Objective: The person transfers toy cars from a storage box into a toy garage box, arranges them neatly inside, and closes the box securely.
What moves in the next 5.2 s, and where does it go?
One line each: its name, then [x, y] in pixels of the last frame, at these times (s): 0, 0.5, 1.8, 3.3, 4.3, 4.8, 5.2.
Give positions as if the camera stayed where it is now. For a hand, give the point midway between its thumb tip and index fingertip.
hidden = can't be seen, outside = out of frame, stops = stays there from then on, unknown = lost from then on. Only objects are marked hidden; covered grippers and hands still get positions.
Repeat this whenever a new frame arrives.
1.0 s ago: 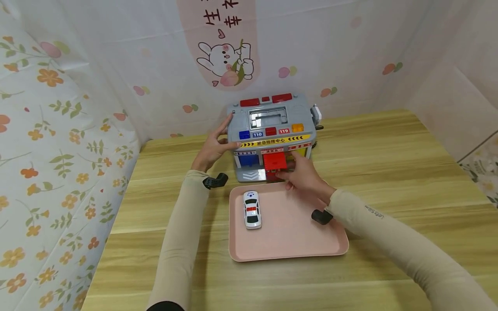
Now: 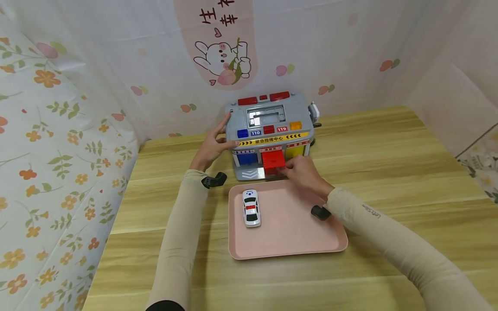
right hand: [282, 173] [280, 170] [274, 162] [279, 168] [281, 165] [278, 165] [270, 165]

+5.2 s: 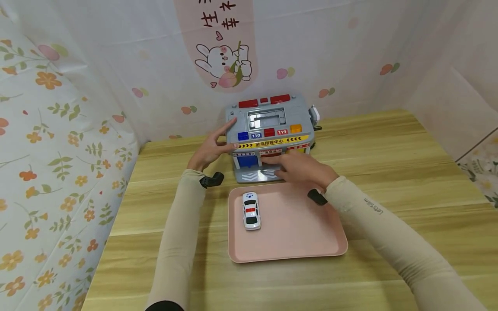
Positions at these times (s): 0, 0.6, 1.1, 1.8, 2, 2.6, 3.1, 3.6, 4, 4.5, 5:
right hand: [270, 168] [255, 152] [248, 143] [247, 142] [246, 143] [246, 166] [253, 199] [255, 213] [252, 223] [251, 226] [252, 228]

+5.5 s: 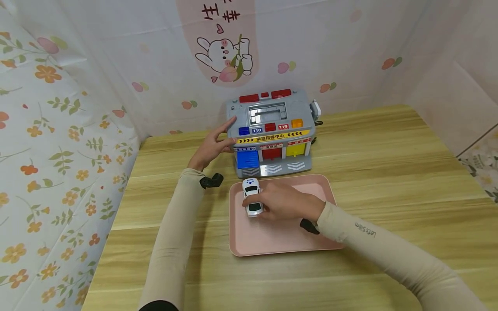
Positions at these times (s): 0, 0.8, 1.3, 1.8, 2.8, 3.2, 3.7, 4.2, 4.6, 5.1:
white toy police car: [252, 197] [254, 181] [253, 178] [251, 175] [249, 172] [249, 176] [249, 175] [249, 171] hidden hidden
right hand: [254, 212] [252, 194] [252, 187] [251, 182] [259, 171] [257, 172] [253, 183] [256, 177] [260, 170] [263, 170]

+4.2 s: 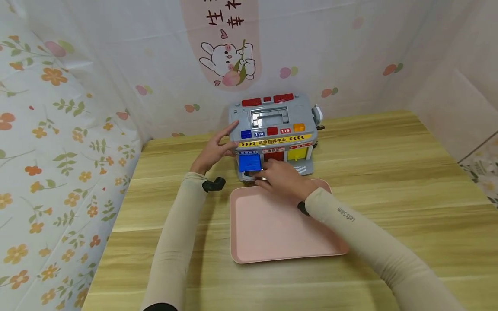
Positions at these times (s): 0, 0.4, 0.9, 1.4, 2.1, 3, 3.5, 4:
right hand: [257, 180] [261, 173] [264, 173] [258, 162] [250, 151] [247, 144] [245, 140] [245, 149]

